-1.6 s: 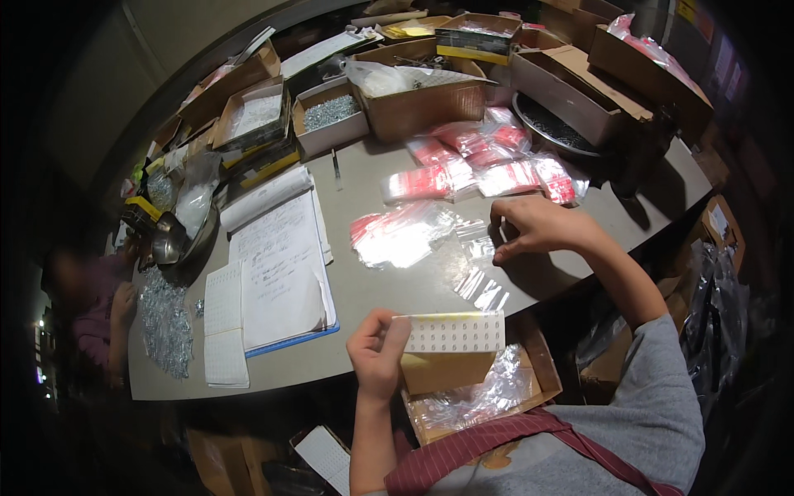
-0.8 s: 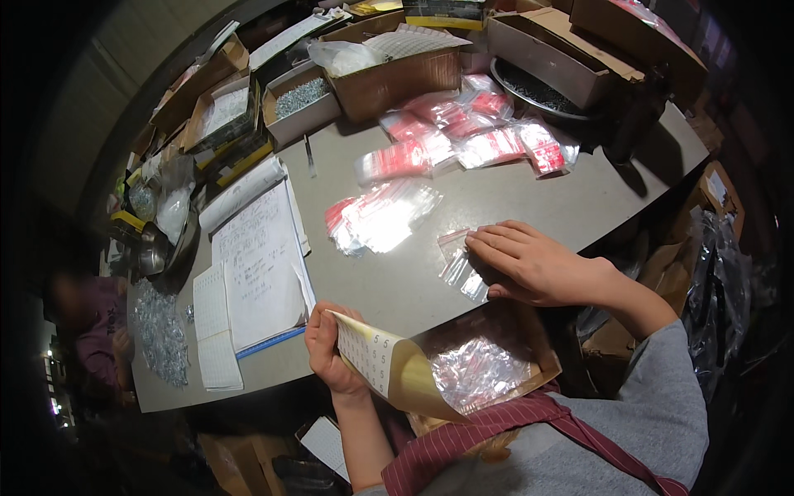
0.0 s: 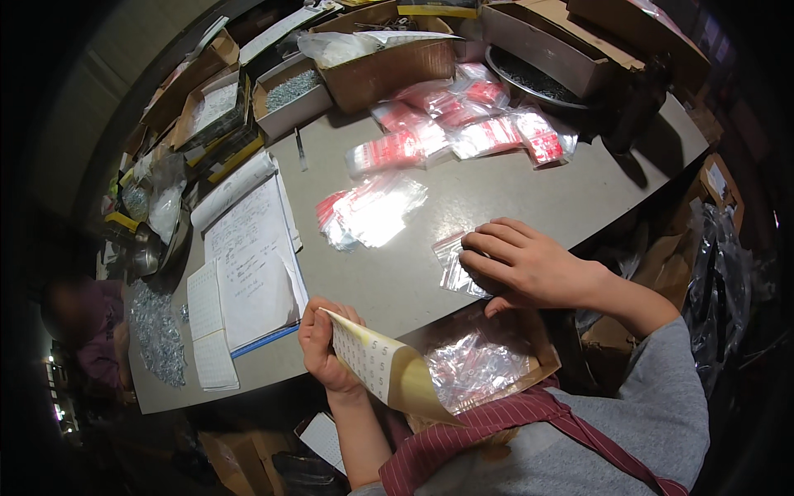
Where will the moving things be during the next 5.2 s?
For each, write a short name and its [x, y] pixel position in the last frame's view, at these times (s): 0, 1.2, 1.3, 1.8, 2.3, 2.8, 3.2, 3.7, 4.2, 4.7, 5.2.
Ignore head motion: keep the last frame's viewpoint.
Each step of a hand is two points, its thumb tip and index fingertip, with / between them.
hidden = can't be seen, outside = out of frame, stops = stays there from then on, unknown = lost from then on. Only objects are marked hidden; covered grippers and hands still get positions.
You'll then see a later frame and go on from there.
yellow-backed number sticker sheet: [387, 370] [431, 333] [425, 328] [427, 338] [432, 327] [435, 332] [431, 336] [427, 331] [428, 337] [418, 315] [428, 320]
small clear zip bag: hidden hidden hidden hidden [431, 216] [450, 235] [500, 337] hidden hidden hidden hidden
left hand: [315, 310]/[335, 319] [387, 289]/[390, 295] [385, 287]/[390, 296] [378, 276]/[389, 294] [377, 285]/[387, 289] [373, 290]/[384, 298] [366, 293]/[379, 301] [365, 292]/[378, 301] [363, 295]/[378, 303] [349, 289]/[365, 290] [402, 299]/[396, 292]
right hand: [494, 308]/[472, 255] [411, 294]/[396, 276] [409, 293]/[397, 277] [429, 301]/[399, 287] [459, 228]/[456, 219] [471, 232]/[468, 221] [473, 264]/[480, 241] [434, 207]/[439, 185] [484, 271]/[487, 259] [463, 303]/[445, 258] [460, 278]/[445, 259]

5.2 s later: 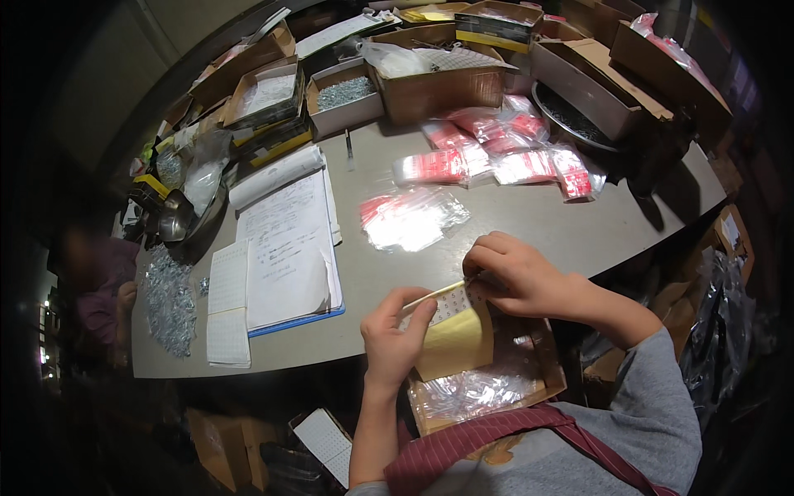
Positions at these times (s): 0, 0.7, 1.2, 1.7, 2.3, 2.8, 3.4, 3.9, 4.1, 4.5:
yellow-backed number sticker sheet: [452, 327] [449, 317] [458, 337] [459, 334] [479, 344] [482, 340] [480, 342] stops
bunch of small clear zip bags: hidden hidden [479, 251] [461, 261] [466, 271] stops
left hand: [431, 304]/[425, 297] [423, 292]/[418, 289] [435, 323]/[433, 317] [436, 324]/[434, 313] [461, 324]/[454, 317] [462, 321]/[455, 315] [461, 322]/[455, 313] [457, 322]/[451, 310] [458, 321]/[452, 310] [454, 319]/[449, 316]
right hand: [487, 292]/[476, 272] [469, 216]/[467, 210] [507, 258]/[506, 249] [484, 255]/[483, 251] [474, 244]/[482, 246] [471, 215]/[469, 208] [471, 224]/[487, 210] [484, 239]/[491, 229] [484, 226]/[489, 217] [477, 211]/[473, 199]

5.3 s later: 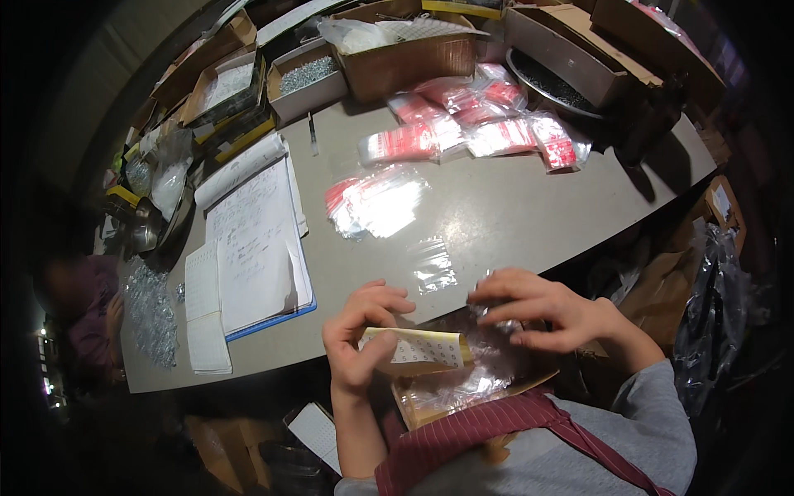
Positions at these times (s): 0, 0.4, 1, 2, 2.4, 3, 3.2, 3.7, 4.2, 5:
yellow-backed number sticker sheet: [419, 350] [370, 366] [348, 327] [366, 318] [364, 321] [367, 309] [368, 312] [389, 314] [395, 317] [399, 314]
bunch of small clear zip bags: [433, 267] [433, 273] [433, 283] hidden hidden hidden hidden hidden hidden hidden
small clear zip bag: hidden hidden hidden [421, 242] [425, 243] [392, 201] [397, 198] [402, 205] [408, 205] [406, 228]
left hand: [392, 340]/[392, 330] [314, 350]/[321, 335] [297, 275]/[310, 258] [396, 222]/[395, 229] [397, 228]/[396, 235] [374, 208]/[378, 210] [381, 212]/[390, 215] [392, 217]/[401, 222] [396, 218]/[402, 224] [395, 222]/[395, 227]
right hand: [518, 332]/[490, 317] [471, 306]/[453, 290] [471, 313]/[439, 295] [412, 216]/[404, 208] [420, 207]/[416, 215] [422, 182]/[418, 180] [421, 181]/[409, 178] [420, 187]/[417, 189] [420, 183]/[428, 195] [415, 233]/[418, 216]

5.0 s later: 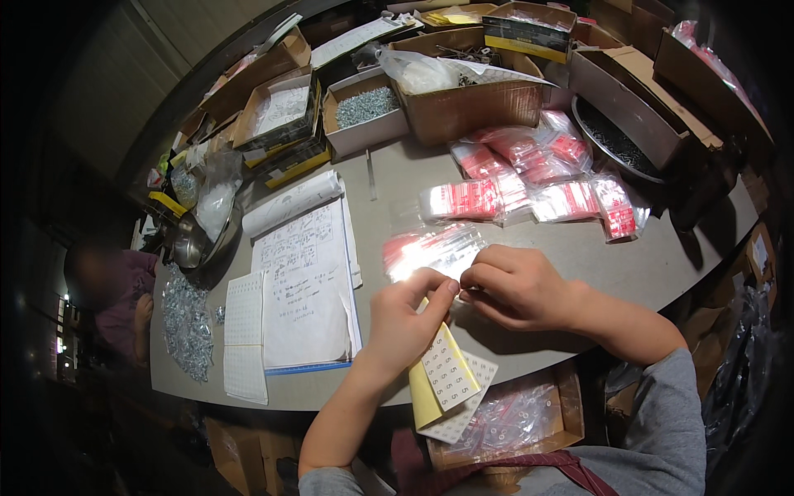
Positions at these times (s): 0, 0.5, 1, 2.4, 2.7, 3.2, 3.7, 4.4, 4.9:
yellow-backed number sticker sheet: [447, 379] [457, 381] [457, 381] [460, 381] [464, 379] [451, 374] [455, 376] [451, 378] [458, 376]
small clear zip bag: [464, 295] [474, 309] [470, 306] [461, 294] [463, 297] [470, 289] [477, 292] [473, 278] [456, 284]
left hand: [453, 289]/[452, 291] [463, 301]/[455, 297] [454, 291]/[451, 298] [473, 308]/[478, 274] [475, 307]/[476, 288] [449, 294]/[448, 303] [460, 296]/[456, 300] [463, 308]/[461, 286] [471, 307]/[463, 300]
right hand: [472, 300]/[477, 284] [476, 296]/[482, 292] [497, 296]/[475, 287] [490, 275]/[444, 289] [481, 283]/[433, 283] [480, 299]/[440, 275] [478, 324]/[444, 295] [482, 292]/[453, 299] [482, 287]/[450, 300]

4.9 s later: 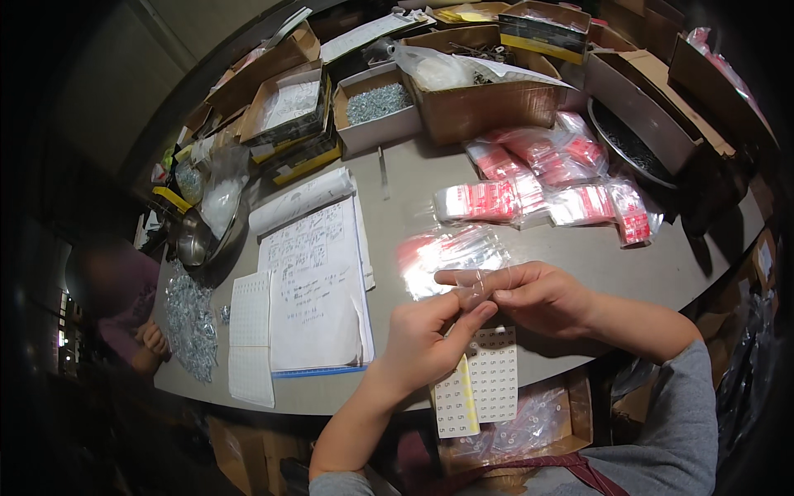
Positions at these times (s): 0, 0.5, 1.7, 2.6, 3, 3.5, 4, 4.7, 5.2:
yellow-backed number sticker sheet: [474, 382] [474, 388] [414, 383] [393, 433] [387, 472] [429, 438] [469, 401] [476, 401] [481, 421]
small clear zip bag: [474, 288] [473, 295] [546, 411] hidden hidden hidden hidden hidden hidden
left hand: [489, 312]/[481, 304] [486, 313]/[488, 315] [377, 243]/[400, 266] [291, 332]/[314, 326] [323, 380]/[345, 373] [392, 347]/[399, 338] [457, 367]/[455, 348] [445, 375]/[441, 341] [413, 407]/[438, 386]
right hand: [501, 292]/[467, 305] [505, 289]/[463, 300] [558, 396]/[555, 387] [526, 434]/[508, 425] [547, 397]/[541, 389] [518, 306]/[512, 265] [522, 370]/[496, 335] [520, 357]/[496, 337] [543, 382]/[499, 378]

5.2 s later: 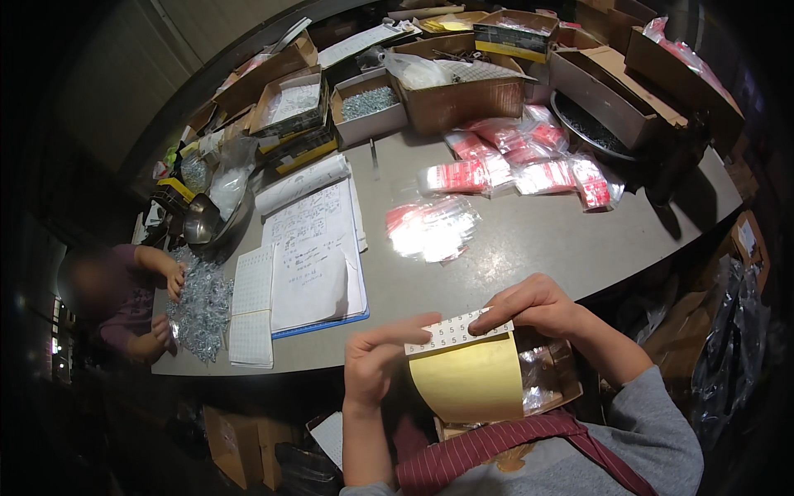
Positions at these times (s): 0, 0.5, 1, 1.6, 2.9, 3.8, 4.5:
yellow-backed number sticker sheet: [465, 362] [469, 355] [466, 340] [464, 335] [447, 386] [357, 401] [367, 369]
shallow cardboard box of clear bags: [526, 389] [526, 389] [526, 389] [526, 389] [526, 389] [484, 382] [483, 381]
left hand: [402, 350]/[424, 328] [442, 321]/[436, 307] [446, 319]/[443, 312] [441, 311]/[436, 307] [393, 373]/[399, 364] [306, 411]/[305, 397] [321, 355]/[315, 337]
right hand: [520, 326]/[479, 321] [482, 314]/[467, 295] [478, 307]/[474, 293] [456, 266]/[448, 240] [506, 308]/[502, 275] [551, 365]/[536, 332] [557, 346]/[555, 340]

